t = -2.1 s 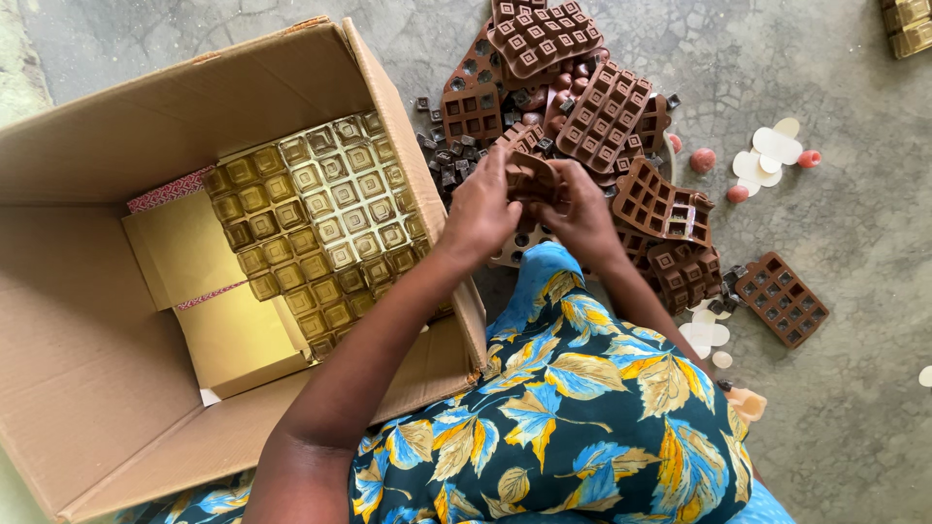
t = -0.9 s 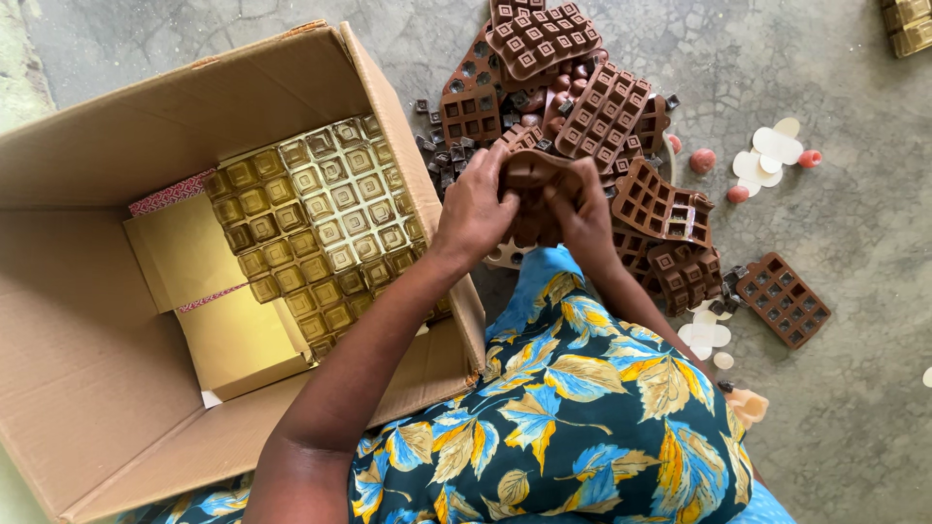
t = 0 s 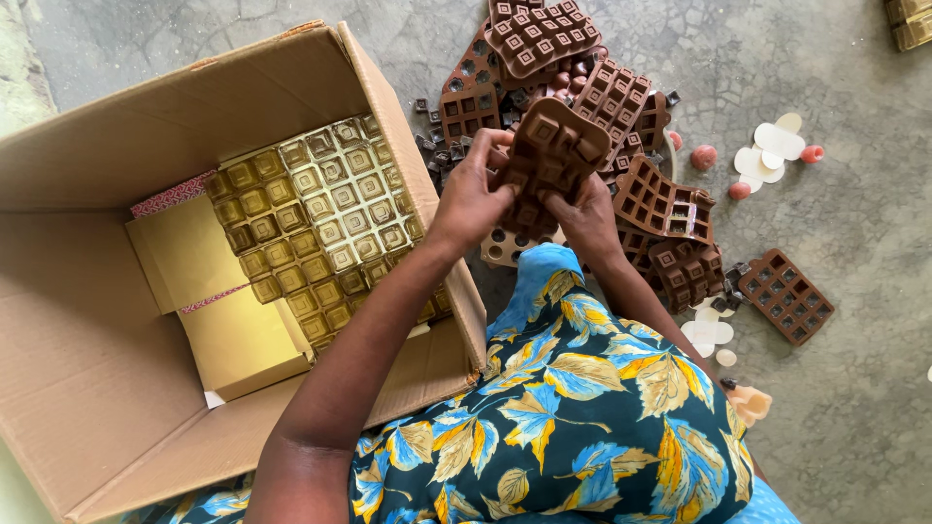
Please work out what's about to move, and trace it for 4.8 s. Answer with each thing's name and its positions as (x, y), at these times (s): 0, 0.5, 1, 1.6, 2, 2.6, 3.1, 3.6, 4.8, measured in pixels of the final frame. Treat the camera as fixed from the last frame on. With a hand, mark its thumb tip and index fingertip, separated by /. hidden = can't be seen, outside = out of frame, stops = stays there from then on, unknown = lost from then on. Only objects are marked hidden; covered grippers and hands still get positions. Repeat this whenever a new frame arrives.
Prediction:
brown silicone chocolate mold: (548, 163) (541, 167) (542, 188) (538, 192) (544, 188) (541, 185) (571, 140) (549, 135) (568, 149)
left hand: (512, 189)/(513, 147) (493, 172)/(488, 140) (498, 190)/(505, 145) (493, 167)/(506, 141) (515, 176)/(519, 147) (515, 188)/(497, 147) (512, 185)/(505, 166) (524, 192)/(515, 170) (506, 207)/(502, 166)
right hand: (540, 195)/(543, 176) (528, 208)/(536, 178) (537, 192)/(534, 175) (523, 219)/(529, 177) (526, 203)/(526, 179) (523, 219)/(518, 191) (553, 190)/(568, 158) (543, 189)/(550, 153) (539, 190)/(549, 167)

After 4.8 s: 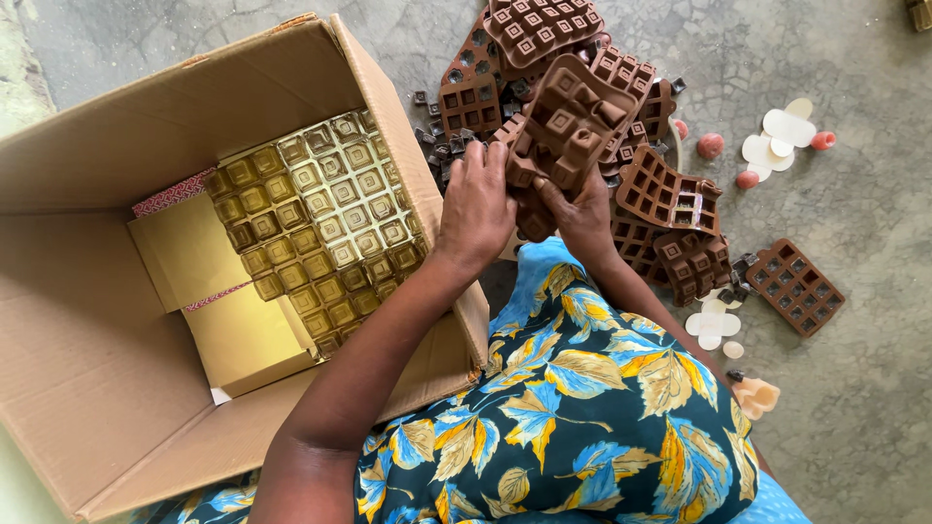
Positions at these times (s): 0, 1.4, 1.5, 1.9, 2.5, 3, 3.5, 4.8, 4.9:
brown silicone chocolate mold: (568, 138) (560, 127) (566, 123) (549, 119) (561, 119) (557, 120) (636, 110) (669, 226) (669, 226)
brown silicone chocolate mold: (620, 84) (620, 84) (620, 84) (620, 84) (620, 84) (620, 84) (620, 84) (560, 149) (572, 152)
left hand: (505, 200)/(500, 158) (509, 197)/(500, 159) (507, 196)/(502, 155) (503, 190)/(495, 158) (514, 194)/(493, 143) (516, 202)/(509, 159) (523, 175)/(492, 144) (535, 175)/(509, 140) (534, 172)/(512, 133)
right hand: (539, 182)/(549, 158) (545, 185)/(593, 137) (547, 186)/(596, 137) (528, 189)/(579, 143) (526, 196)/(564, 133) (529, 194)/(578, 135) (642, 171)/(639, 138) (555, 163)/(559, 155) (531, 175)/(536, 171)

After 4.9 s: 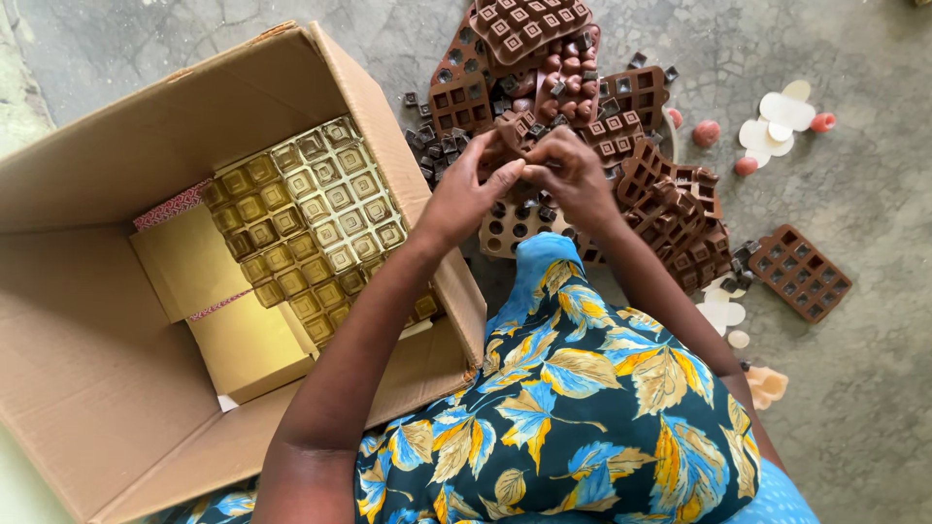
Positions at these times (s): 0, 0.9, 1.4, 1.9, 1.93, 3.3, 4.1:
left hand: (523, 167)/(501, 129) (529, 196)/(523, 130) (522, 170)/(522, 138) (503, 164)/(487, 114) (508, 166)/(486, 110) (499, 148)/(518, 136) (482, 139)/(494, 133)
right hand: (523, 171)/(527, 166) (541, 164)/(548, 161) (537, 157)/(547, 160) (568, 158)/(573, 157) (570, 158)/(574, 156) (565, 139)/(549, 106) (560, 149)/(548, 123)

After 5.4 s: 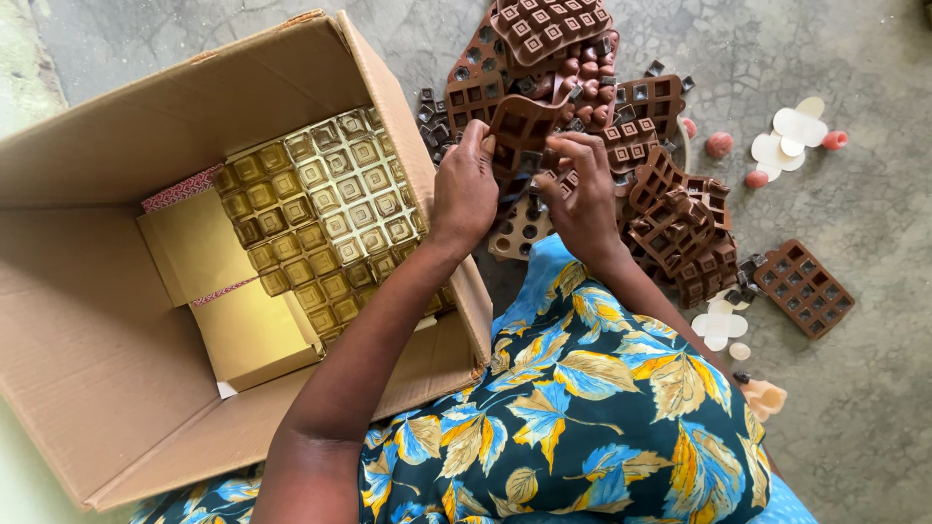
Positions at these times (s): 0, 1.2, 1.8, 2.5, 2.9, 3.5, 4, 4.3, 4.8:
brown silicone chocolate mold: (524, 146) (545, 176) (541, 163) (514, 205) (518, 182) (520, 139) (530, 170) (545, 145) (567, 151)
left hand: (489, 135)/(489, 141) (534, 170)/(536, 157) (525, 164)/(516, 147) (525, 179)/(505, 174) (532, 201)/(513, 192) (525, 175)/(513, 176) (506, 147)/(498, 152) (510, 155)/(502, 147) (533, 181)/(521, 166)
right hand: (542, 174)/(555, 143) (570, 150)/(590, 130) (580, 150)/(598, 131) (518, 184)/(514, 172) (523, 189)/(522, 165) (542, 191)/(540, 164) (586, 147)/(560, 148) (597, 156)/(573, 138) (580, 159)/(585, 150)

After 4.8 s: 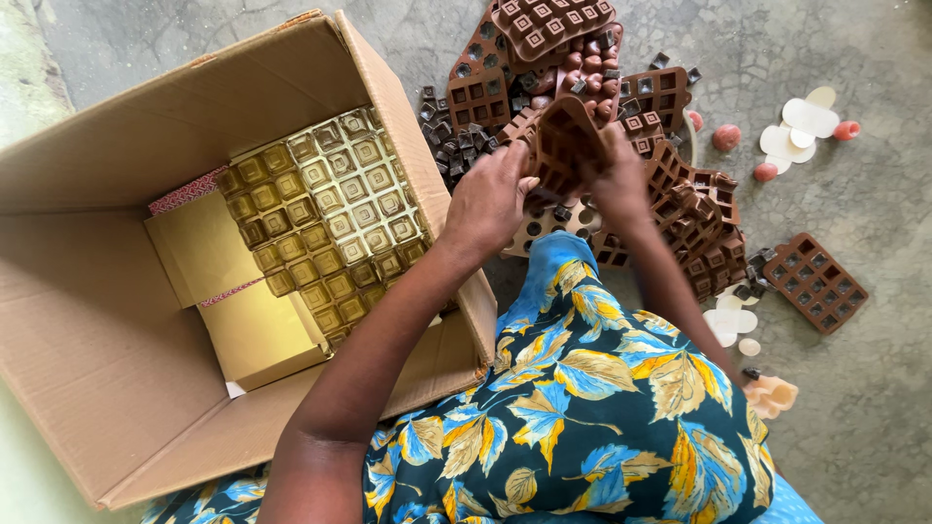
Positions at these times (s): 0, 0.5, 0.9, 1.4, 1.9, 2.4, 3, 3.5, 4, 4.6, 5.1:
brown silicone chocolate mold: (568, 148) (686, 224) (685, 246) stops
brown silicone chocolate mold: (546, 145) (546, 145) (543, 143) (575, 165) (561, 136) (557, 150) (556, 155) (509, 131) (536, 178) (536, 190) (528, 167)
left hand: (535, 178)/(522, 163) (533, 187)/(508, 168) (528, 171)/(503, 154) (525, 175)/(503, 157) (526, 170)/(505, 121) (511, 169)/(503, 132) (508, 162)/(512, 134) (514, 167)/(519, 137) (514, 176)/(521, 146) (497, 173)/(497, 148) (497, 162)/(489, 154)
right hand: (582, 155)/(587, 146) (710, 195)/(729, 168) (529, 174)/(543, 150) (620, 150)/(601, 130) (582, 172)/(577, 127) (576, 176)/(568, 130) (579, 167)/(564, 133) (574, 161)/(578, 142) (573, 155)/(572, 144) (572, 160)/(564, 161) (552, 169)/(580, 159)

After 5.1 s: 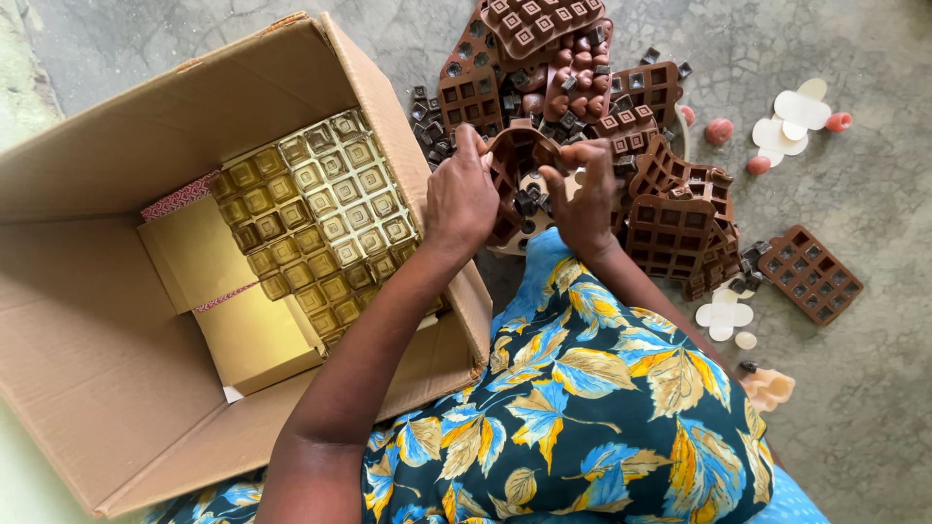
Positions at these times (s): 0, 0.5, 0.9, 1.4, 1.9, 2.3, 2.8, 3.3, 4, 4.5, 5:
brown silicone chocolate mold: (515, 163) (521, 137) (598, 140) (643, 257) hidden hidden hidden hidden hidden hidden hidden
brown silicone chocolate mold: (626, 131) (626, 131) (626, 131) (626, 131) (626, 131) (616, 135) (570, 169) (532, 189) (523, 192) (517, 172) (526, 143)
left hand: (485, 159)/(477, 151) (484, 149)/(482, 145) (521, 169)/(524, 139) (528, 183)/(514, 161) (528, 183)/(514, 163) (527, 184)/(512, 165) (560, 197)/(540, 122) (555, 193)/(545, 152) (516, 156)/(500, 157) (504, 146)/(486, 150) (526, 145)/(503, 117)
right hand: (540, 165)/(567, 154) (547, 164)/(557, 143) (628, 123)/(650, 120) (651, 177)/(679, 163) (631, 135)/(640, 141) (605, 160)/(618, 129) (631, 125)/(620, 132) (567, 162)/(557, 165) (550, 172)/(544, 168) (564, 193)/(564, 187) (582, 150)/(588, 145)

